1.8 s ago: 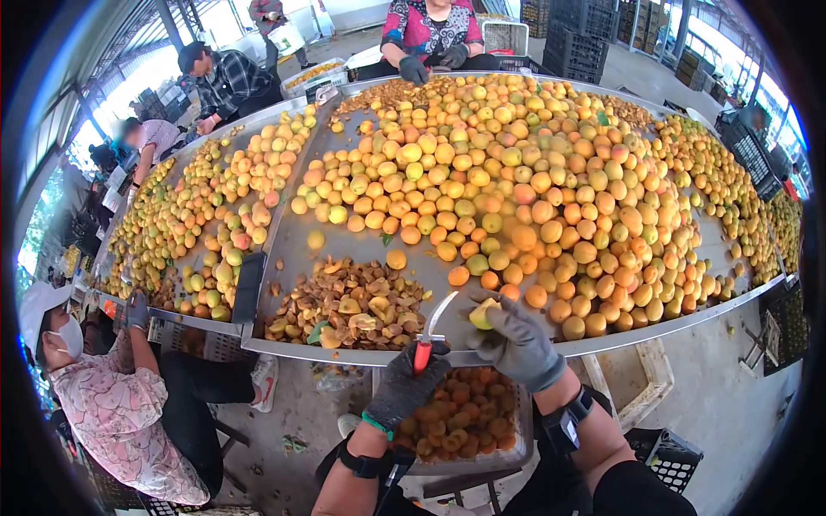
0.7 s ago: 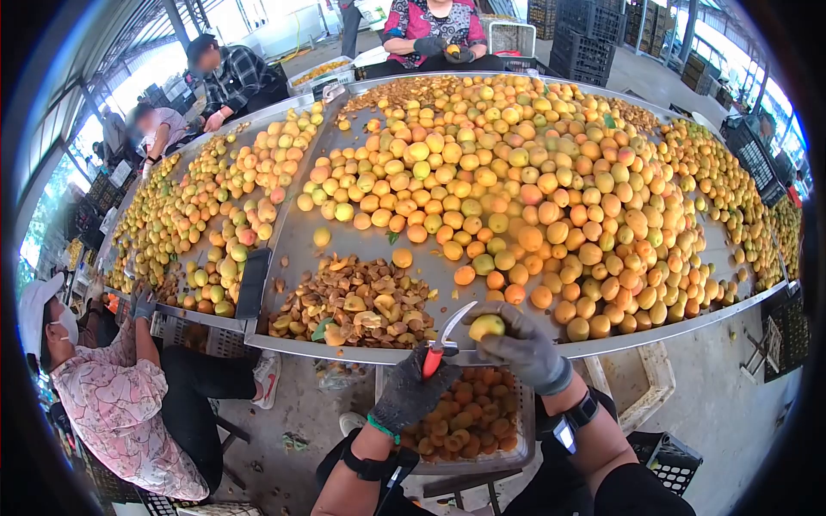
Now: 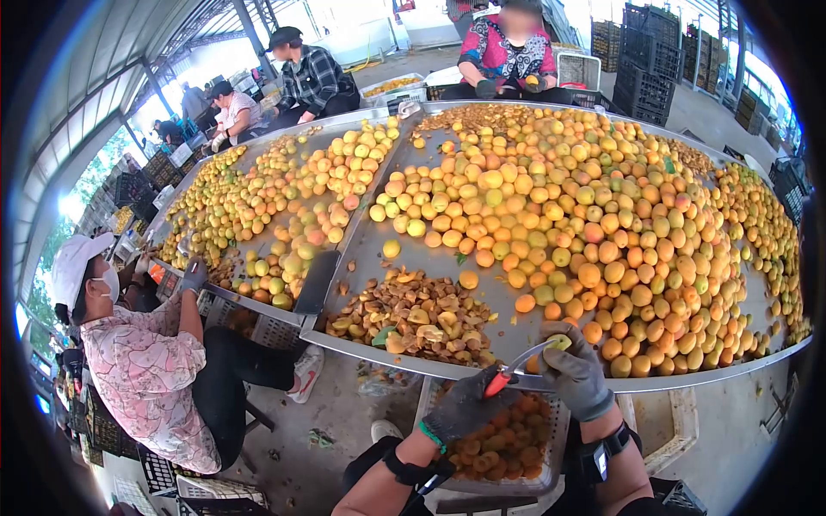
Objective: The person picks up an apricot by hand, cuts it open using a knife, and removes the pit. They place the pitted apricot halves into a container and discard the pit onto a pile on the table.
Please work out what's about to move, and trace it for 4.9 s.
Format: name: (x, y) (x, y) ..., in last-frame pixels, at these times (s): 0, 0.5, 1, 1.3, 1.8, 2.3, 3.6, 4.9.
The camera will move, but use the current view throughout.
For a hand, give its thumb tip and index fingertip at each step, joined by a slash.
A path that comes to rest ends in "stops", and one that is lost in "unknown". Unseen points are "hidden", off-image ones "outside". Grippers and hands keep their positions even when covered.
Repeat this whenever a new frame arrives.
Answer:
red-handled curved knife: (508, 372) (508, 375) (507, 372) (500, 367) (496, 366) (504, 374) (486, 363) (437, 336)
yellow-green apricot half: (558, 343) (548, 352) (548, 351) (547, 346) (541, 343) (533, 352) (518, 349) (503, 354)
left hand: (514, 395)/(507, 374) (514, 397)/(503, 377) (512, 393)/(497, 374) (512, 388)/(497, 372) (508, 388)/(492, 369) (483, 384)/(486, 361) (468, 373)/(471, 357) (459, 365)/(452, 356)
right hand: (553, 347)/(548, 338) (535, 376)/(538, 335) (537, 370)/(539, 337) (549, 349)/(538, 338) (550, 346)/(535, 329) (527, 366)/(527, 337) (512, 362)/(515, 338) (508, 361)/(500, 335)

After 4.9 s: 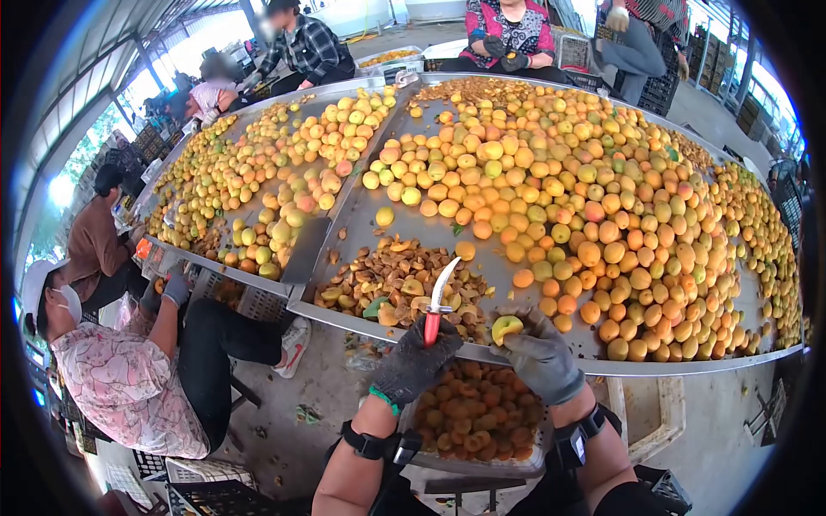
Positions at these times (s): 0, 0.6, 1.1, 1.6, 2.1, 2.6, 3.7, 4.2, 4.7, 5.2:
red-handled curved knife: (435, 308) (452, 316) (450, 309) (451, 309) (468, 322) (492, 346) (430, 326) (394, 323) (422, 322) (414, 321)
yellow-green apricot half: (506, 330) (512, 334) (509, 355) (476, 400) (533, 326) (545, 334) hidden (478, 380) stops
left hand: (458, 340)/(451, 331) (472, 349)/(467, 347) (475, 343)/(472, 343) (473, 343)/(471, 338) (478, 351)/(472, 335) (498, 371)/(483, 349) (461, 336)/(462, 330) (418, 317)/(434, 326) (446, 333)/(460, 323) (439, 324)/(450, 313)
right hand: (511, 338)/(503, 309) (522, 320)/(511, 317) (509, 347)/(497, 338) (471, 388)/(454, 370) (532, 334)/(531, 305) (526, 348)/(528, 325) (459, 385)/(453, 376) (464, 395)/(460, 370) (456, 397)/(450, 381) (462, 383)/(457, 374)

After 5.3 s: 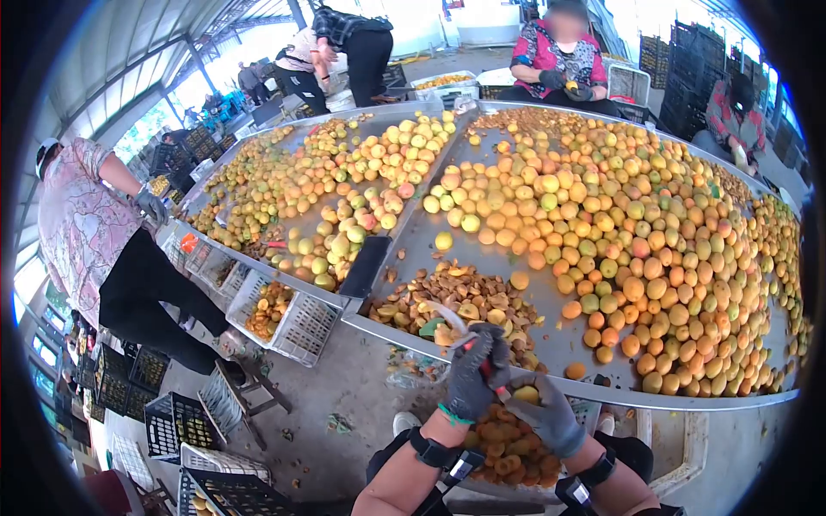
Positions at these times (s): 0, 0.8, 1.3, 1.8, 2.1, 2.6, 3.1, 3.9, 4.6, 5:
red-handled curved knife: (469, 341) (443, 342) (445, 343) (460, 344) (460, 340) (455, 337) (467, 350) (515, 357) (537, 378) (549, 388)
yellow-green apricot half: (525, 396) (512, 402) (512, 401) (514, 401) (513, 400) (506, 395) (502, 393) (592, 361) (593, 358) (586, 362)
left hand: (485, 336)/(497, 334) (449, 328)/(473, 336) (450, 332)/(475, 341) (489, 342)/(493, 351) (493, 339)/(496, 350) (485, 332)/(491, 343) (496, 343)/(498, 348) (537, 376)/(531, 373) (552, 397)/(541, 384) (561, 408)/(552, 387)
right hand: (509, 403)/(510, 390) (497, 416)/(497, 390) (496, 412)/(500, 387) (502, 407)/(500, 394) (501, 401)/(506, 388) (492, 402)/(502, 385) (487, 400)/(490, 385) (605, 332)/(590, 341) (603, 340)/(584, 336) (581, 354)/(578, 348)

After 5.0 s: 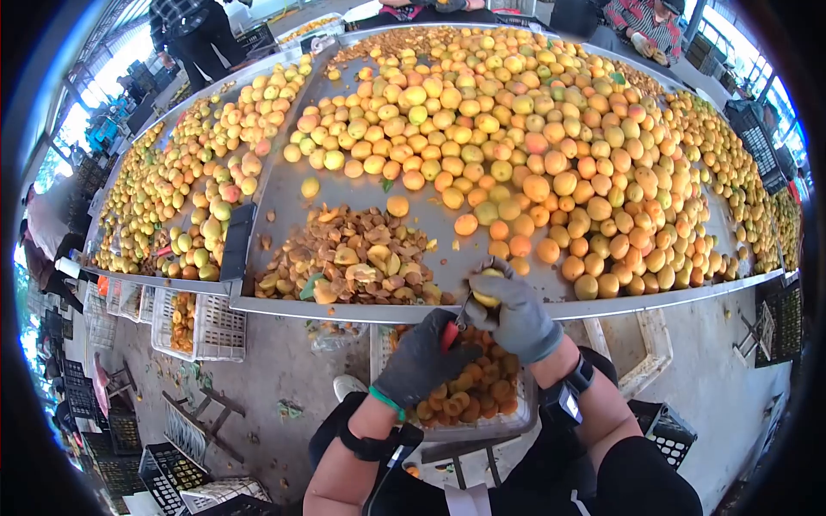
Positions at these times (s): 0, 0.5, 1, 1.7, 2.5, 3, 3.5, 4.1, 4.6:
red-handled curved knife: (456, 325) (436, 299) (423, 299) (417, 301) (403, 293) (392, 294) (401, 291) (403, 293) (408, 290)
yellow-green apricot half: (488, 288) (493, 278) (484, 276) (473, 280) (467, 294) (471, 295) (470, 290) (472, 290) (463, 302)
left hand: (476, 346)/(460, 322) (450, 328)/(453, 305) (444, 320)/(446, 303) (438, 314)/(436, 310) (423, 312)/(417, 303) (412, 314)/(406, 304) (420, 311)/(416, 296) (422, 314)/(414, 302) (426, 315)/(418, 294)
right hand: (478, 280)/(474, 272) (507, 259)/(489, 251) (495, 274)/(487, 251) (490, 273)/(479, 257) (474, 277)/(450, 268) (470, 272)/(454, 276) (471, 275)/(454, 257) (480, 282)/(462, 247) (465, 295)/(447, 254)

